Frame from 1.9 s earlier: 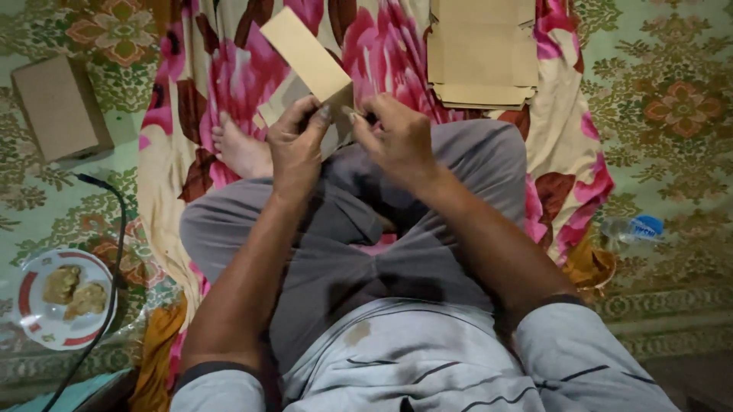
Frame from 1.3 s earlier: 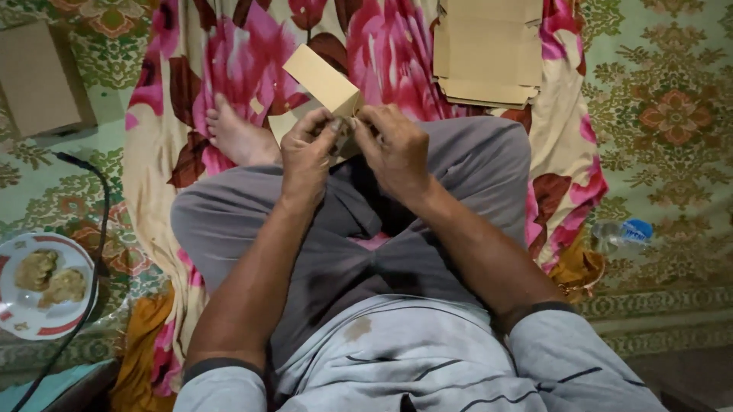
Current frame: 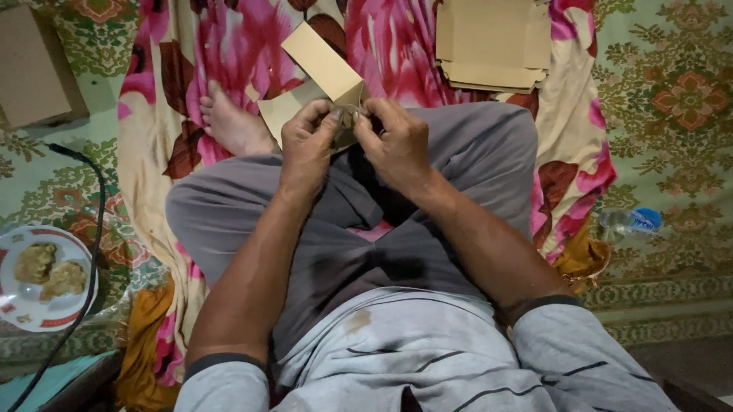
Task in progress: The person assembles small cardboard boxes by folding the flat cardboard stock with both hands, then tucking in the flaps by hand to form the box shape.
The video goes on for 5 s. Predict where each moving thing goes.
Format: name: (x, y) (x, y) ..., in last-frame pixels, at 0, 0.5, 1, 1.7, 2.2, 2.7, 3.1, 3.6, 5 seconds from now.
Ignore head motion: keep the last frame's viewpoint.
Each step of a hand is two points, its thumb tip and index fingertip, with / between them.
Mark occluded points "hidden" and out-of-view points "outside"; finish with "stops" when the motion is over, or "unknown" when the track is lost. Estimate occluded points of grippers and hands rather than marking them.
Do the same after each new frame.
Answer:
left hand: (338, 109)/(341, 113) (346, 119)/(343, 110) (340, 119)/(339, 112) (350, 126)/(347, 119) (342, 125)/(343, 117) (340, 122)/(343, 118) (341, 126)/(340, 117) (343, 130)/(347, 124) (348, 123)/(355, 128)

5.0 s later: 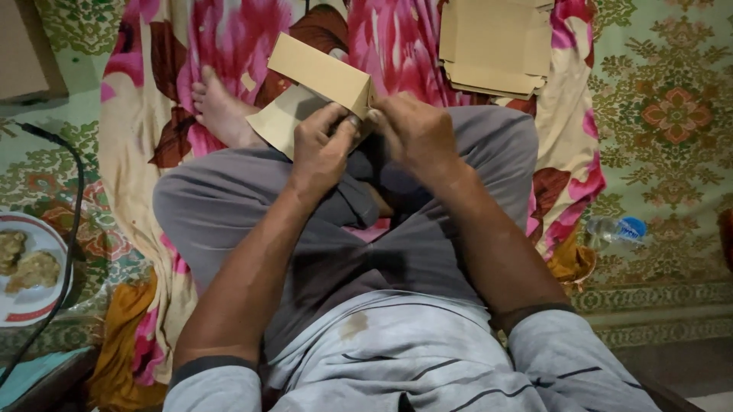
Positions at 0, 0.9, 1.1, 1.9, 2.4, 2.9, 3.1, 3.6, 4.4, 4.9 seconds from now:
partly folded tan cardboard box: (317, 96) (331, 90) (343, 84) (324, 99) (346, 113) (351, 131) (351, 133) (343, 138) (334, 144) (332, 145)
left hand: (352, 118)/(359, 123) (347, 116)/(353, 114) (342, 99)/(345, 102) (362, 110)/(362, 114) (377, 136)/(385, 136) (402, 154)/(405, 161) (407, 162)/(408, 168) (401, 169)/(406, 177) stops
right hand: (378, 115)/(377, 116) (379, 106)/(391, 70) (359, 120)/(378, 90) (374, 109)/(378, 98) (403, 95)/(398, 79) (430, 127)/(424, 104) (433, 130)/(416, 128) (416, 155)/(425, 162) (413, 180)/(422, 173) (410, 186)/(416, 176)

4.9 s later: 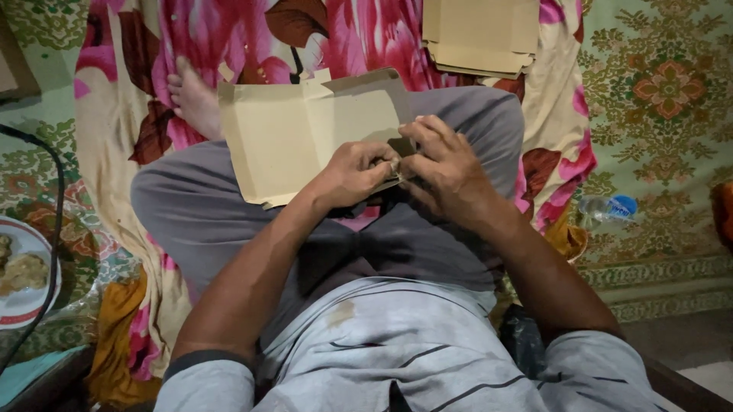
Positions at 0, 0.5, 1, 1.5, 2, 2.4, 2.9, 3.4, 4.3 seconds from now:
left hand: (390, 167)/(391, 173) (387, 167)/(393, 169) (385, 153)/(393, 147) (388, 167)/(394, 161) (391, 174)/(398, 173) (390, 173)/(397, 173) (382, 172)/(380, 183) (372, 152)/(370, 163) (339, 90)/(352, 109)
right hand: (398, 180)/(404, 169) (389, 173)/(395, 169) (400, 162)/(404, 162) (404, 166)/(404, 161) (405, 166)/(407, 168) (393, 171)/(398, 174) (384, 175)/(391, 175) (385, 173)/(387, 172) (385, 178)/(383, 173)

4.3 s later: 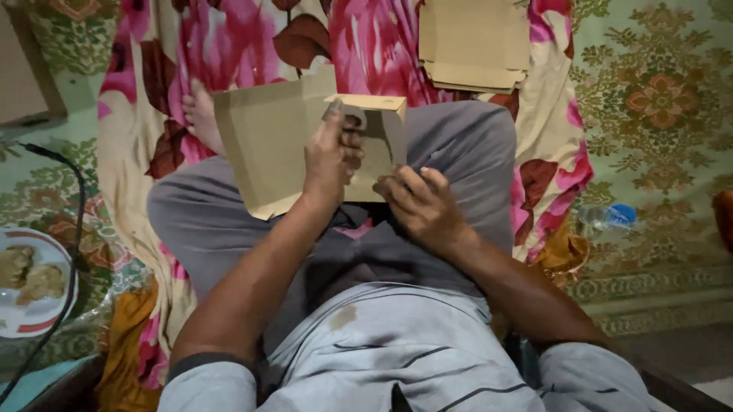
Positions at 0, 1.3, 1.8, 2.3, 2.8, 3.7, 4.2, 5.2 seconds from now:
partly folded tan cardboard box: (314, 142) (303, 111) (306, 123) (294, 129) (295, 130) (284, 127) (283, 132) (288, 129)
left hand: (339, 110)/(352, 127) (336, 131)/(335, 153) (337, 161)/(345, 161) (317, 165)/(343, 158) (322, 160)/(340, 148) (308, 156)/(297, 144) (301, 141)/(296, 145) (306, 141)/(316, 136)
right hand: (383, 192)/(381, 187) (386, 200)/(388, 190) (356, 151)/(357, 133) (330, 184)/(347, 159) (335, 163)/(345, 147) (344, 145)/(339, 138) (349, 137)/(345, 128) (353, 130)/(353, 94)

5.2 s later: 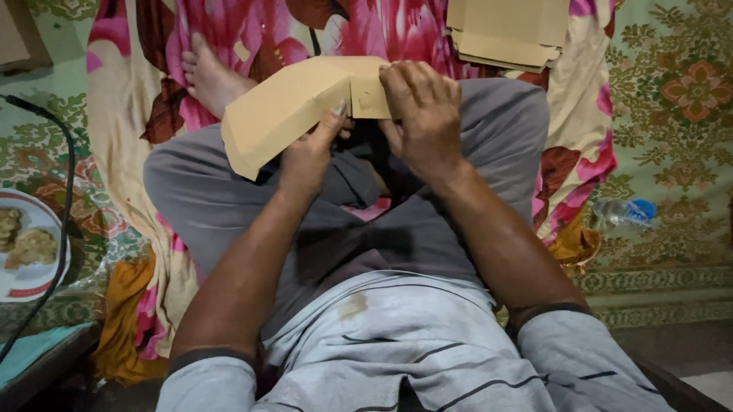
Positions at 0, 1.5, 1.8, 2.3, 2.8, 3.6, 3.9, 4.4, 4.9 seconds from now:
partly folded tan cardboard box: (315, 101) (328, 83) (326, 86) (331, 87) (335, 99) (319, 168) (325, 163) (342, 155) (349, 151)
left hand: (333, 114)/(343, 110) (318, 100)/(345, 110) (330, 133)/(331, 107) (295, 183)/(248, 188) (269, 130)/(279, 119) (302, 120)/(291, 85) (279, 107)/(284, 94) (332, 162)/(333, 146) (362, 177)/(361, 171)
right hand: (381, 106)/(386, 66) (376, 111)/(398, 45) (376, 110)/(400, 48) (388, 104)/(404, 40) (388, 99)/(379, 59) (378, 147)/(365, 126) (376, 145)/(368, 130) (394, 158)/(392, 138) (397, 176)/(396, 147)

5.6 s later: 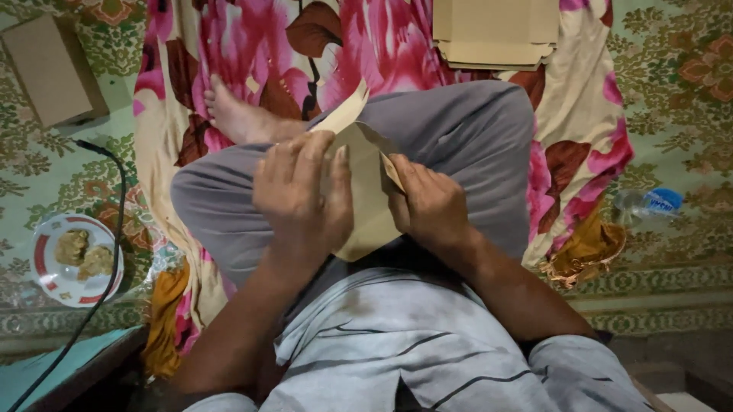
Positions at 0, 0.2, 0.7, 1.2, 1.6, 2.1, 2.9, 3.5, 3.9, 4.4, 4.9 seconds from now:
partly folded tan cardboard box: (349, 172) (346, 171) (342, 174) (339, 165) (329, 156) (332, 154) (341, 153) (341, 157) (333, 160) stops
left hand: (346, 147)/(335, 128) (381, 146)/(348, 159) (352, 136)/(347, 177) (340, 167)/(351, 159) (355, 166)/(365, 167) (350, 159)/(362, 163) (361, 160)/(372, 161) (363, 167)/(373, 166) (358, 176)/(366, 180) (360, 183)/(368, 185) (360, 182)/(365, 179)
right hand: (390, 181)/(389, 153) (383, 189)/(386, 157) (382, 188)/(384, 157) (379, 184)/(384, 163) (387, 180)/(386, 153) (381, 165)/(381, 148) (397, 151)/(395, 147) (391, 158)/(387, 159) (378, 162)/(378, 165) stops

